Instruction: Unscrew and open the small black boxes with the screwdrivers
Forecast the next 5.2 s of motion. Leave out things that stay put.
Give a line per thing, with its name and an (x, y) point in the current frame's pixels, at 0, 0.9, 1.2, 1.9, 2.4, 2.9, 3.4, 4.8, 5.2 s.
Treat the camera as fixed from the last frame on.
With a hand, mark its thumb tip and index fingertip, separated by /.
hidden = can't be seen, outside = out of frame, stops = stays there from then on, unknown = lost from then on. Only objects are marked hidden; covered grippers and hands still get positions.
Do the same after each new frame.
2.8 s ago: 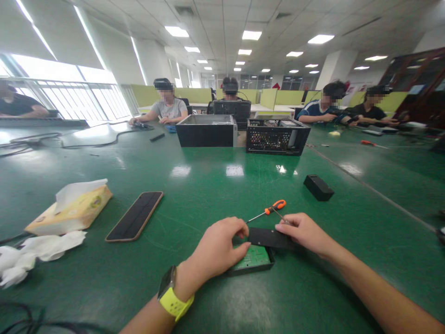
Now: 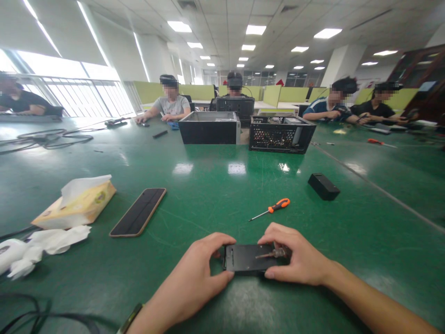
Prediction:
small black box with circuit board: (251, 269) (250, 271) (251, 271) (252, 271) (254, 275) (254, 273) (250, 279) (255, 274) (248, 281)
small clear-handled screwdriver: (273, 253) (276, 250) (277, 252) (278, 257) (280, 270) (281, 269) (280, 273) (278, 267) (279, 271)
left hand: (226, 273)/(238, 247) (230, 276)/(238, 251) (233, 274)/(239, 250) (238, 293)/(236, 260) (238, 287)/(236, 260) (245, 288)/(239, 260) (233, 266)/(237, 242) (236, 288)/(233, 271) (228, 270)/(230, 249)
right hand: (266, 279)/(259, 248) (270, 275)/(265, 253) (269, 274)/(263, 252) (272, 282)/(260, 250) (273, 287)/(261, 256) (275, 280)/(264, 255) (277, 283)/(260, 254) (268, 283)/(268, 253) (270, 287)/(265, 254)

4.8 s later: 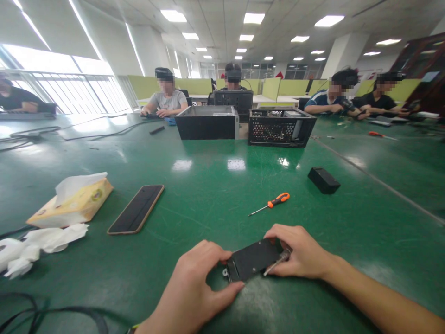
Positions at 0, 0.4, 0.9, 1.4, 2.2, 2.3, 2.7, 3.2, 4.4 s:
flat black box lid: (253, 259) (250, 256) (249, 245) (249, 244) (249, 243) (249, 243) (251, 246) stops
small black box with circuit board: (254, 268) (248, 275) (247, 269) (246, 266) (246, 258) (246, 258) (250, 257) stops
small clear-handled screwdriver: (278, 261) (278, 266) (277, 266) (274, 262) (276, 261) (272, 255) (273, 246) (273, 207) (258, 218)
orange and black screwdriver: (271, 204) (271, 204) (271, 204) (271, 204) (271, 204) (271, 204) (271, 204) (271, 204) (293, 192)
left hand: (236, 283)/(233, 266) (228, 265)/(230, 245) (237, 227)/(236, 218) (239, 223)/(237, 216) (237, 227)/(236, 225) (237, 229)/(238, 227) (239, 266)/(236, 240) (240, 267)/(238, 241) (245, 264)/(243, 242)
right hand: (268, 277)/(268, 247) (270, 281)/(265, 249) (271, 283)/(263, 248) (268, 278)/(266, 250) (268, 274)/(265, 247) (267, 271)/(266, 247) (266, 270)/(269, 244) (284, 222)/(274, 203) (311, 181)/(305, 181)

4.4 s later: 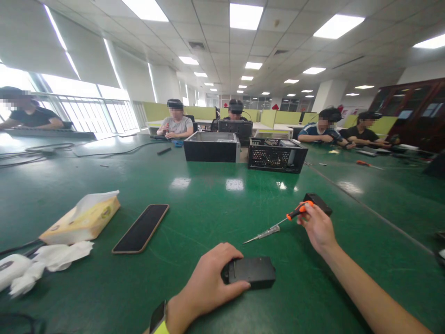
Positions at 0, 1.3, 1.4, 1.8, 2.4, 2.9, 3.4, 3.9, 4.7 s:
flat black box lid: (252, 269) (251, 269) (252, 270) (252, 269) (252, 268) (251, 269) (253, 263) stops
small black box with circuit board: (252, 281) (252, 282) (252, 282) (253, 281) (253, 282) (252, 283) (253, 280) (254, 278) (253, 271)
orange and black screwdriver: (290, 216) (271, 233) (269, 234) (269, 233) (274, 235) (275, 239) (297, 256) (302, 278) (298, 290)
left hand: (246, 287)/(245, 264) (251, 288)/(244, 263) (250, 287)/(240, 263) (248, 288)/(232, 265) (248, 288)/(232, 265) (248, 289)/(231, 266) (250, 275)/(232, 269) (250, 274)/(232, 269) (248, 277)/(239, 259)
right hand: (306, 206)/(301, 206) (275, 208)/(266, 209) (269, 211)/(262, 205) (270, 215)/(266, 208) (281, 220)/(281, 218) (280, 226)/(279, 225) (304, 227)/(312, 244) (320, 257)/(329, 284) (306, 294)/(313, 300)

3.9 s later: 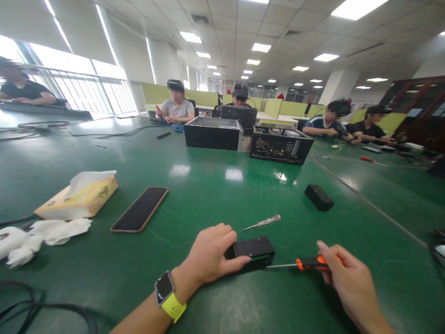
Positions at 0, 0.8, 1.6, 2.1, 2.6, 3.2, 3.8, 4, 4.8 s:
small black box with circuit board: (252, 262) (252, 255) (252, 256) (252, 257) (252, 258) (245, 254) (250, 253) (251, 255) (255, 255)
orange and black screwdriver: (300, 264) (296, 274) (283, 253) (286, 252) (280, 254) (280, 249) (280, 247) (282, 245) (300, 244)
left hand: (249, 258)/(231, 253) (246, 261)/(238, 244) (248, 260)/(241, 242) (250, 260)/(243, 240) (246, 258)/(243, 249) (243, 255)/(242, 249) (245, 254)/(244, 247) stops
right hand: (319, 246)/(325, 271) (303, 280)/(309, 284) (287, 260)/(294, 271) (298, 261)/(301, 271) (285, 259)/(291, 269) (285, 254)/(288, 266) (284, 253)/(288, 263) (283, 252)/(291, 261) (299, 254)/(316, 259)

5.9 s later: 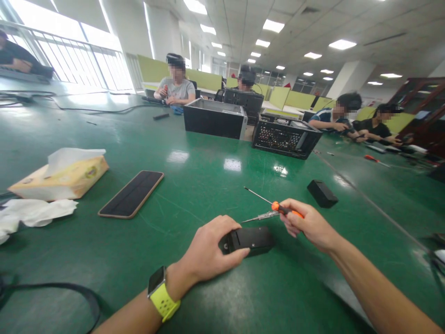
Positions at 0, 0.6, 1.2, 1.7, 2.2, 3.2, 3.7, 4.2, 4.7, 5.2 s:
flat black box lid: (250, 238) (249, 245) (250, 254) (252, 255) (252, 254) (258, 252) (256, 249) stops
small black box with circuit board: (251, 250) (250, 253) (252, 266) (255, 267) (254, 266) (259, 263) (257, 261) (256, 264) (257, 262) (257, 260)
orange and black screwdriver: (276, 206) (263, 234) (278, 219) (295, 227) (294, 224) (291, 212) (283, 213) (287, 221) stops
left hand: (243, 250)/(242, 237) (244, 256)/(249, 238) (250, 268)/(259, 240) (250, 267)/(257, 246) (251, 267)/(259, 245) (254, 269)/(256, 245) (253, 267)/(255, 245) (250, 267)/(255, 248) (259, 269)/(250, 244) (256, 265)/(249, 243)
right hand: (282, 211)/(278, 214) (265, 258)/(260, 237) (289, 219)/(288, 225) (302, 206)/(301, 214) (302, 211)/(303, 216) (291, 197)/(297, 194) (281, 206)/(285, 192) (300, 204)/(294, 199) (303, 207)/(297, 201) (304, 211)/(300, 207)

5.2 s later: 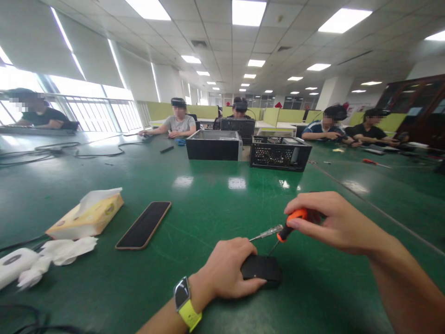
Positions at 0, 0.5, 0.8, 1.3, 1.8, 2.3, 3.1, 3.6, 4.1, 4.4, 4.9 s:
orange and black screwdriver: (282, 237) (285, 235) (286, 235) (286, 234) (284, 233) (283, 232) (289, 234) stops
right hand: (292, 224)/(289, 221) (291, 220)/(299, 220) (293, 218)/(298, 219) (285, 214)/(299, 220) (286, 218)/(292, 215) (290, 219)/(279, 207) (293, 221)/(290, 218) (294, 221)/(294, 224) (292, 218)/(292, 220) (297, 223)/(292, 219) (291, 215)/(294, 217)

